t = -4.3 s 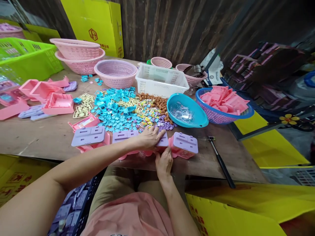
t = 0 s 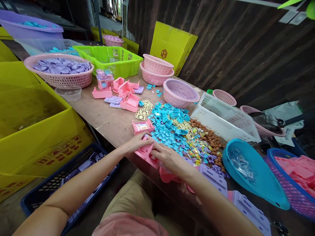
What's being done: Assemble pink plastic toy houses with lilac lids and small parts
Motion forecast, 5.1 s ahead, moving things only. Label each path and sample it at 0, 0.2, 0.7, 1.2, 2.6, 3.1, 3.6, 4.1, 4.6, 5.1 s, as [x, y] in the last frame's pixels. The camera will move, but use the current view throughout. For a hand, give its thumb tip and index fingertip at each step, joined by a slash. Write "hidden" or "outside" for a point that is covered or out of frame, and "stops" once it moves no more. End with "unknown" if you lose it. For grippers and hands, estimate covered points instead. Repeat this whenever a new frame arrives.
pink toy house with lilac lid: [249, 211] [249, 211] [249, 211] [249, 211] [236, 209] [230, 209] [230, 209] [230, 209] [257, 226] [260, 225]
pink toy house with lilac lid: [213, 182] [213, 182] [213, 182] [213, 182] [213, 182] [205, 183] [205, 184] [201, 180] [200, 185] [200, 185]
pink toy house with lilac lid: [172, 172] [172, 172] [172, 172] [172, 172] [175, 163] [173, 163] stops
pink toy house with lilac lid: [147, 149] [146, 151] [144, 151] [144, 149] [150, 142] [151, 146] stops
left hand: [155, 141]/[152, 137] [153, 141]/[151, 137] [145, 141]/[145, 137] [148, 149]/[141, 138] [170, 167]/[178, 149] [194, 193]/[206, 175] [194, 197]/[206, 177] [217, 212]/[231, 192] [255, 235]/[259, 214] [251, 209]/[250, 202]
right hand: [154, 157]/[150, 159] [155, 156]/[149, 156] [151, 157]/[156, 144] [143, 155]/[154, 143] [211, 185]/[214, 174] [217, 169]/[211, 168] [205, 162]/[201, 160] [229, 162]/[221, 162] outside [256, 234]/[240, 225]

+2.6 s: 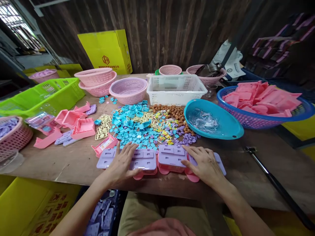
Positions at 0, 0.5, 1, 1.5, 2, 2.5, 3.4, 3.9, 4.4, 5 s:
pink toy house with lilac lid: [209, 165] [207, 167] [207, 167] [207, 167] [228, 168] [231, 168] [236, 167] [234, 171] [198, 181] [198, 181]
pink toy house with lilac lid: [172, 159] [174, 162] [173, 163] [169, 163] [170, 167] [170, 167] [170, 167] [170, 167] [174, 165] [177, 169]
small blue plastic knob: hidden hidden hidden hidden [249, 191] [228, 176] hidden hidden [230, 189] [230, 189]
left hand: [141, 169]/[141, 147] [173, 175]/[175, 153] [173, 180]/[175, 155] [196, 179]/[197, 154] [230, 177]/[225, 156] [218, 157]/[216, 151] [221, 159]/[217, 150] [238, 176]/[224, 155] [177, 170]/[178, 156] [183, 178]/[176, 160]
right hand: [181, 160]/[182, 147] [184, 139]/[181, 141] [178, 138]/[175, 138] [185, 130]/[182, 132] [248, 190]/[242, 190] [228, 176]/[218, 176] [226, 174]/[217, 171] [233, 184]/[232, 180] [175, 132]/[175, 133] [175, 130]/[176, 133]

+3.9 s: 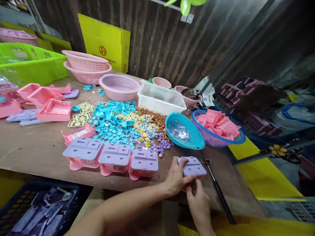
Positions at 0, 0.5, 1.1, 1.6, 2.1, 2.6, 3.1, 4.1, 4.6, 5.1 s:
pink toy house with lilac lid: [192, 169] [165, 168] stops
pink toy house with lilac lid: [144, 164] [147, 162] [148, 164] [150, 154] [149, 154] [149, 155] [159, 163] [142, 163] stops
pink toy house with lilac lid: [115, 159] [115, 159] [115, 159] [115, 159] [115, 159] [115, 159] [115, 159] [123, 162] [123, 161] [122, 155]
small blue plastic knob: hidden hidden [153, 130] [149, 161] [148, 161] [149, 163] [151, 168] [155, 178] stops
left hand: [194, 176]/[188, 159] [148, 168]/[152, 155] [152, 175]/[150, 158] [147, 150]/[147, 147] [147, 150]/[147, 148] [149, 152]/[148, 148] [159, 182]/[157, 156] [121, 174]/[121, 151] [123, 174]/[120, 153] [119, 155]/[118, 145]
right hand: [190, 183]/[190, 180] [155, 134]/[154, 135] [155, 132]/[155, 134] [150, 163]/[149, 169] [149, 163]/[147, 170] [150, 163]/[146, 168] [161, 148]/[161, 152] [140, 143]/[139, 142] [140, 144]/[136, 142] [139, 135]/[140, 140]

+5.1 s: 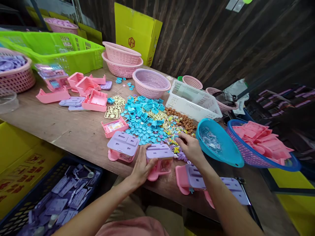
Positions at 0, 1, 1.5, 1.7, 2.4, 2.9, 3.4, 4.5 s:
pink toy house with lilac lid: [159, 158] [162, 154] [163, 157] [169, 161] [168, 163] stops
pink toy house with lilac lid: [123, 146] [123, 146] [123, 146] [123, 146] [126, 149] [134, 149] [135, 147] [129, 153]
small blue plastic knob: [176, 136] [160, 158] [160, 167] [160, 169] [162, 175] stops
small blue plastic knob: hidden hidden hidden hidden hidden [175, 129] [135, 150] hidden
left hand: [156, 157]/[152, 146] [155, 147]/[153, 145] [157, 156]/[154, 147] [163, 174]/[162, 154] [125, 148]/[122, 135] [128, 138]/[126, 135] [131, 138]/[128, 135] [124, 150]/[122, 139]
right hand: [174, 140]/[174, 145] [160, 159]/[156, 165] [167, 160]/[165, 169] [185, 143]/[182, 145] [180, 136]/[178, 137] [175, 129]/[174, 132] [135, 151]/[134, 157] [154, 156]/[151, 151]

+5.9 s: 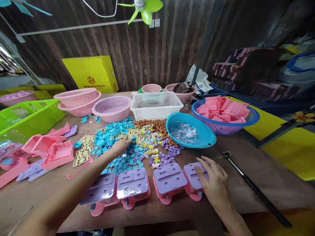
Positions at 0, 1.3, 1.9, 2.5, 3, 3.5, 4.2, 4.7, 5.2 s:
pink toy house with lilac lid: [196, 178] [197, 183] [197, 183] [197, 183] [197, 183] [197, 183] [197, 183] [197, 183] [203, 179]
blue plastic toy fitting: hidden hidden hidden hidden [161, 142] [158, 144] [155, 160] [173, 157] [213, 179]
left hand: [125, 147]/[133, 142] [152, 139]/[149, 140] [142, 138]/[143, 136] [157, 159]/[161, 158] [164, 146]/[165, 139] [159, 144]/[160, 147] [148, 149]/[149, 145] [171, 147]/[175, 147] [209, 186]/[214, 166]
right hand: [197, 166]/[196, 159] [148, 135]/[148, 138] [158, 134]/[156, 132] [170, 147]/[168, 144] [162, 142]/[163, 139] [159, 139]/[162, 143] [158, 167]/[152, 161] [177, 156]/[170, 150] [218, 180]/[209, 175]

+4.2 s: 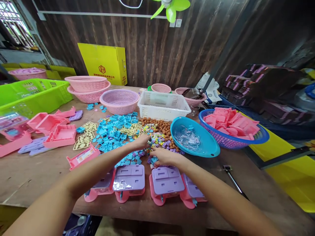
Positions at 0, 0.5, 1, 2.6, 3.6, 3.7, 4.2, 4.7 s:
pink toy house with lilac lid: [193, 190] [193, 190] [201, 188] hidden [213, 185] [212, 184] [210, 183] [213, 185]
blue plastic toy fitting: [154, 159] [175, 160] [212, 190] [222, 198] [218, 192] [217, 191] [217, 189] [220, 192]
left hand: [148, 147]/[150, 144] [175, 149]/[178, 150] [207, 195]/[215, 177] unknown
right hand: [155, 166]/[150, 159] [179, 160]/[172, 152] [217, 192]/[207, 185] [221, 202]/[219, 195] [215, 195]/[218, 194] [214, 195]/[217, 194] [215, 193]/[217, 195] [218, 197]/[222, 200]

